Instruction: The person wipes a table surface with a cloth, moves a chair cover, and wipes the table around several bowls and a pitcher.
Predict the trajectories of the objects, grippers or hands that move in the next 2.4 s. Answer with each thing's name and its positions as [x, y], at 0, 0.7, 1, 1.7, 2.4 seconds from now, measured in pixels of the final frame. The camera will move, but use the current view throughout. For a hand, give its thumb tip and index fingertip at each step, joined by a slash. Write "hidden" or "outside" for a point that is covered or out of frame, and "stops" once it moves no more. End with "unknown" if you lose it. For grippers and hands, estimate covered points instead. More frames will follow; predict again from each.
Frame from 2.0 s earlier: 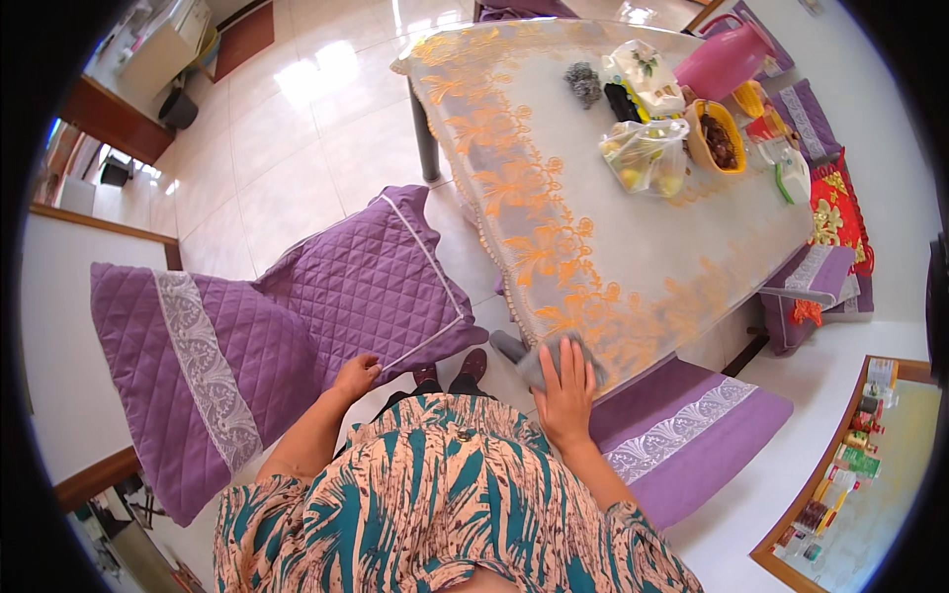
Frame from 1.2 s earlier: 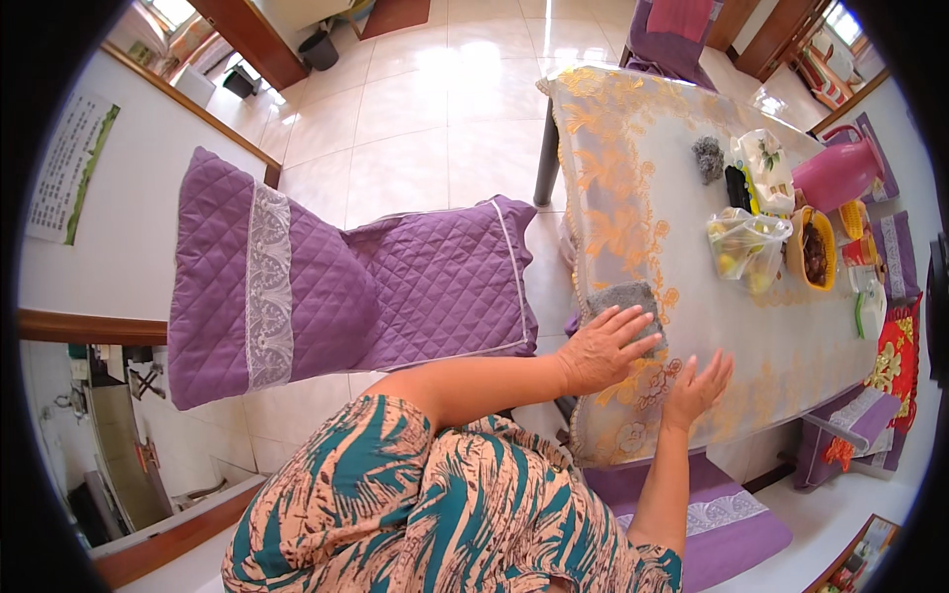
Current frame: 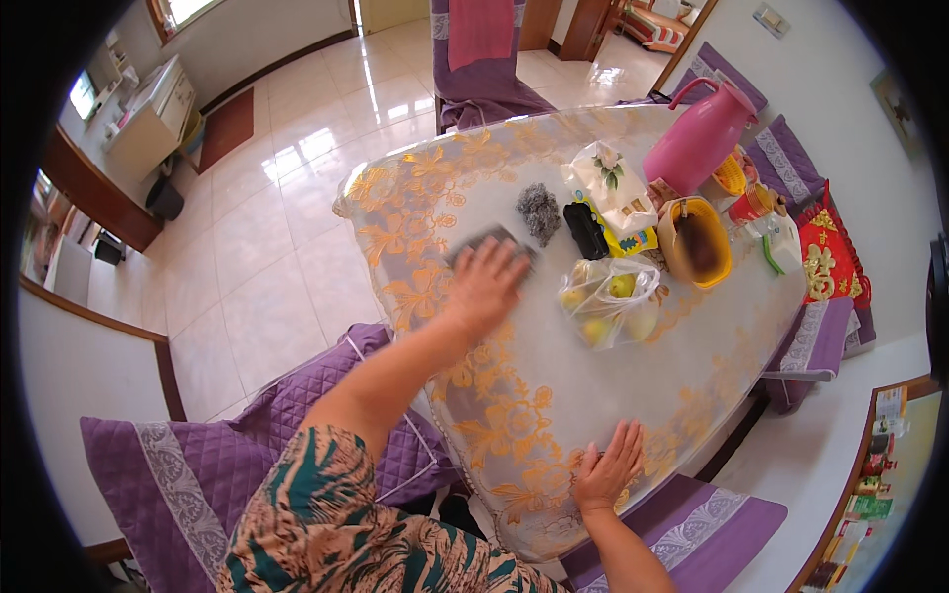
grey cleaning cloth: [491, 256] [477, 201] [505, 263] [524, 181] [398, 173]
steel wool scourer: [538, 212] [538, 212] [560, 252] [536, 245] [536, 245]
left hand: [513, 291]/[521, 259] [505, 226]/[506, 197] [515, 306]/[535, 278] [537, 205]/[546, 180] [426, 191]/[422, 165]

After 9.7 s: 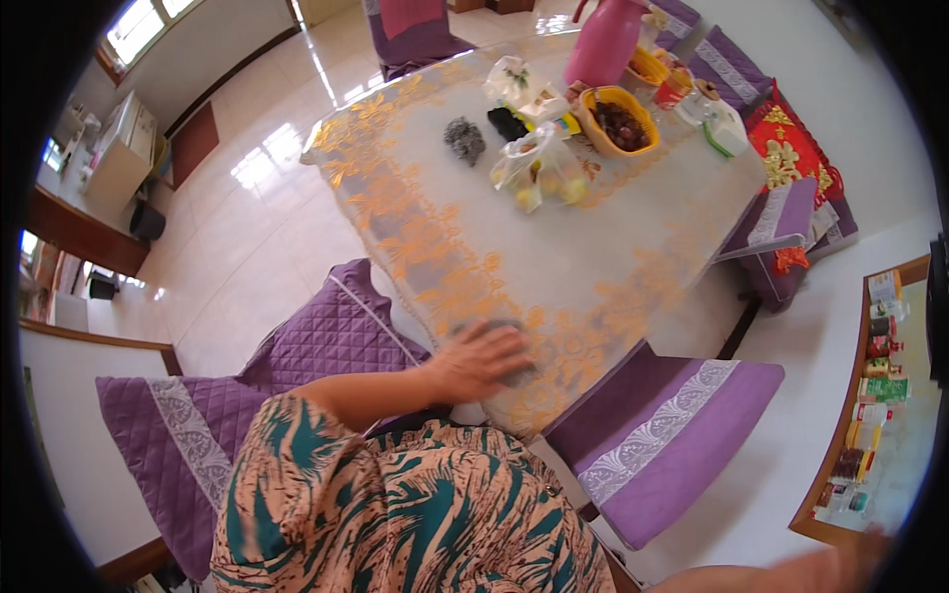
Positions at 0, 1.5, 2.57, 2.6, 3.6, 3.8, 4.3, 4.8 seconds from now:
grey cleaning cloth: [494, 350] [486, 356] [453, 197] [452, 196] [449, 182] [455, 193] [454, 202] [467, 237]
left hand: [502, 388]/[531, 358] [495, 386]/[516, 350] [498, 208]/[488, 180] [496, 207]/[487, 181] [476, 192]/[481, 176] [478, 206]/[485, 191] [480, 217]/[488, 198] [489, 262]/[501, 239]

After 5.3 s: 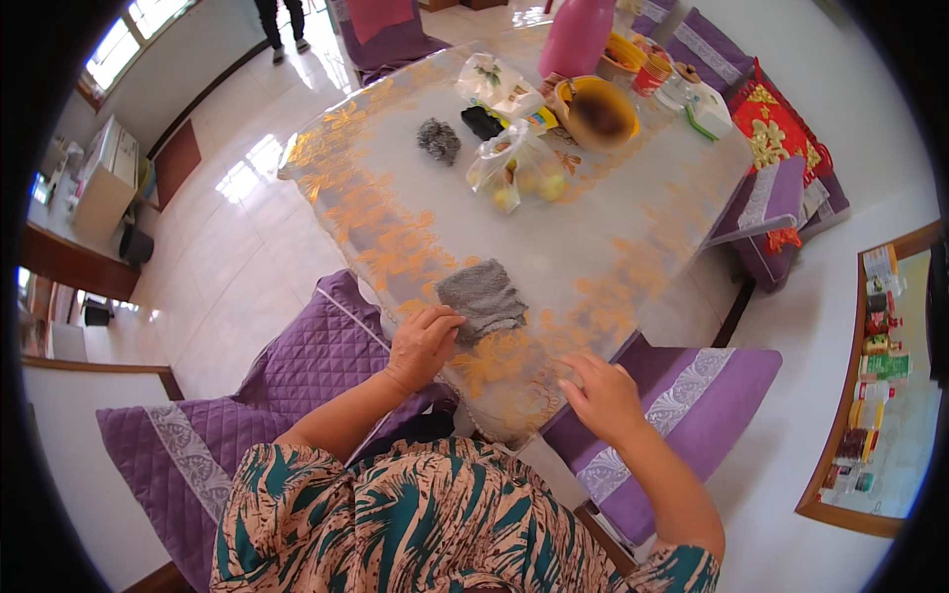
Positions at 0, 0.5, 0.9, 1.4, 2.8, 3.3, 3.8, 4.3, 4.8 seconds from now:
grey cleaning cloth: [480, 301] [483, 302] [492, 299] [494, 297] [482, 307] [486, 298] [486, 305] [569, 277] [661, 293]
left hand: [453, 334]/[459, 322] [458, 328]/[442, 322] [476, 320]/[457, 331] [474, 322]/[451, 332] [443, 324]/[438, 320] [421, 283]/[415, 246] [422, 264]/[411, 236] stops
right hand: [565, 385]/[565, 360] [522, 309]/[531, 307] [532, 302]/[539, 302] [531, 299]/[535, 303] [533, 325]/[523, 307] [450, 310]/[465, 270] [460, 333]/[472, 304] [594, 267]/[589, 257] [669, 272]/[671, 268]

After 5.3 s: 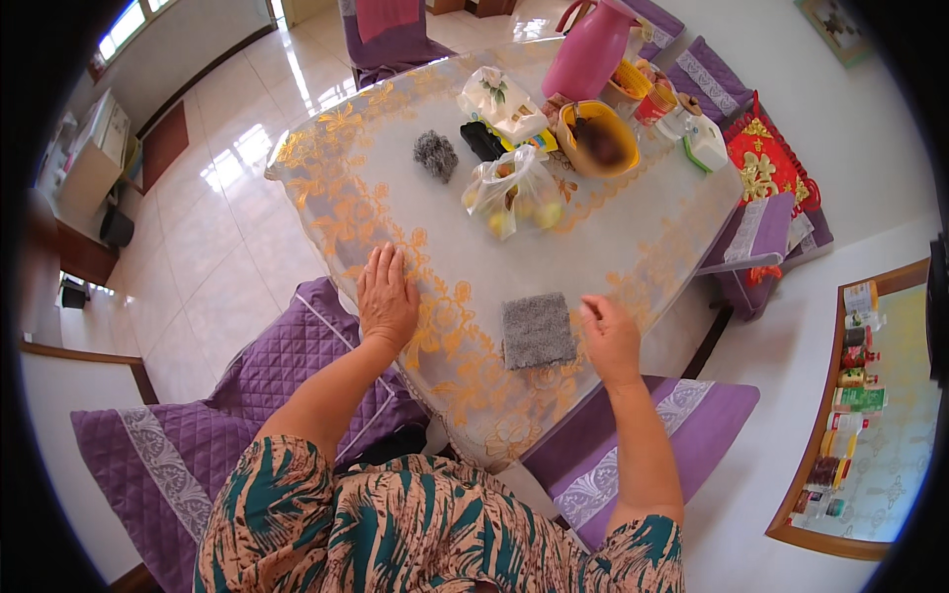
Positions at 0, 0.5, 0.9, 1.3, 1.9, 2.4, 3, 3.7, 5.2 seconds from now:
grey cleaning cloth: [537, 331] [539, 327] [611, 316] [510, 280] [618, 226] [573, 201] [615, 238] [544, 369] [603, 273]
right hand: [581, 313]/[585, 299] [501, 337]/[525, 301] [578, 303]/[601, 280] [479, 302]/[479, 266] [597, 217]/[612, 200] [553, 202]/[556, 182] [591, 237]/[608, 214] [512, 379]/[533, 345] [572, 274]/[602, 249]

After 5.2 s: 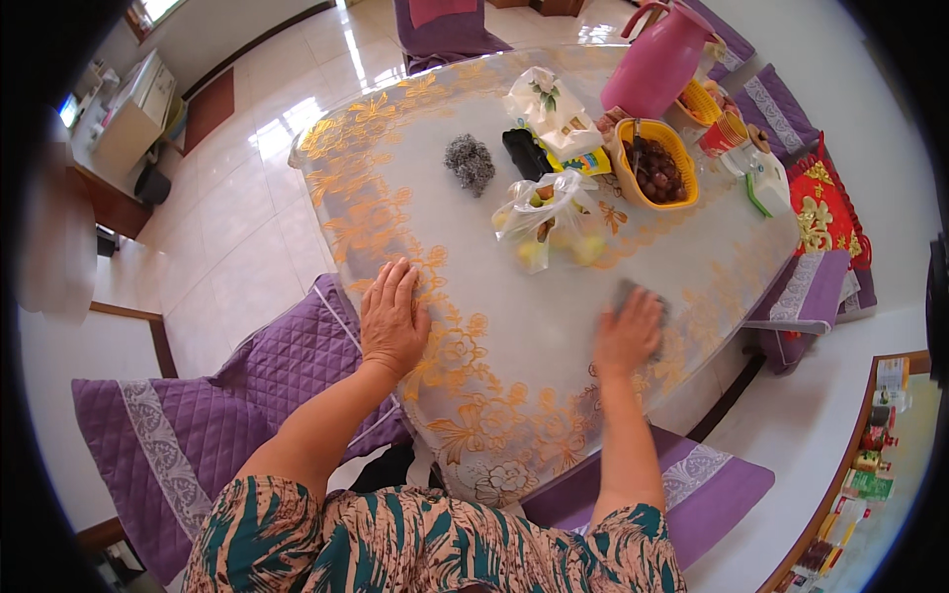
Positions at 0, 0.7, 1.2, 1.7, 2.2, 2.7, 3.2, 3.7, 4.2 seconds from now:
grey cleaning cloth: [638, 316] [462, 235] [496, 342] [463, 261] [464, 337] [478, 440] [484, 427] [491, 426] [516, 462]
left hand: [419, 305]/[411, 269] [428, 309]/[411, 269] [428, 309]/[412, 271] [432, 309]/[410, 270] [422, 305]/[395, 265] [420, 282]/[406, 252] [509, 448]/[508, 403] [511, 445]/[513, 398] [527, 480]/[551, 449]
right hand: [604, 311]/[641, 288] [430, 258]/[440, 214] [470, 371]/[477, 326] [433, 280]/[442, 238] [436, 381]/[427, 334] [511, 466]/[513, 421] [656, 536]/[688, 519] [648, 539]/[668, 522] [658, 551]/[671, 535]

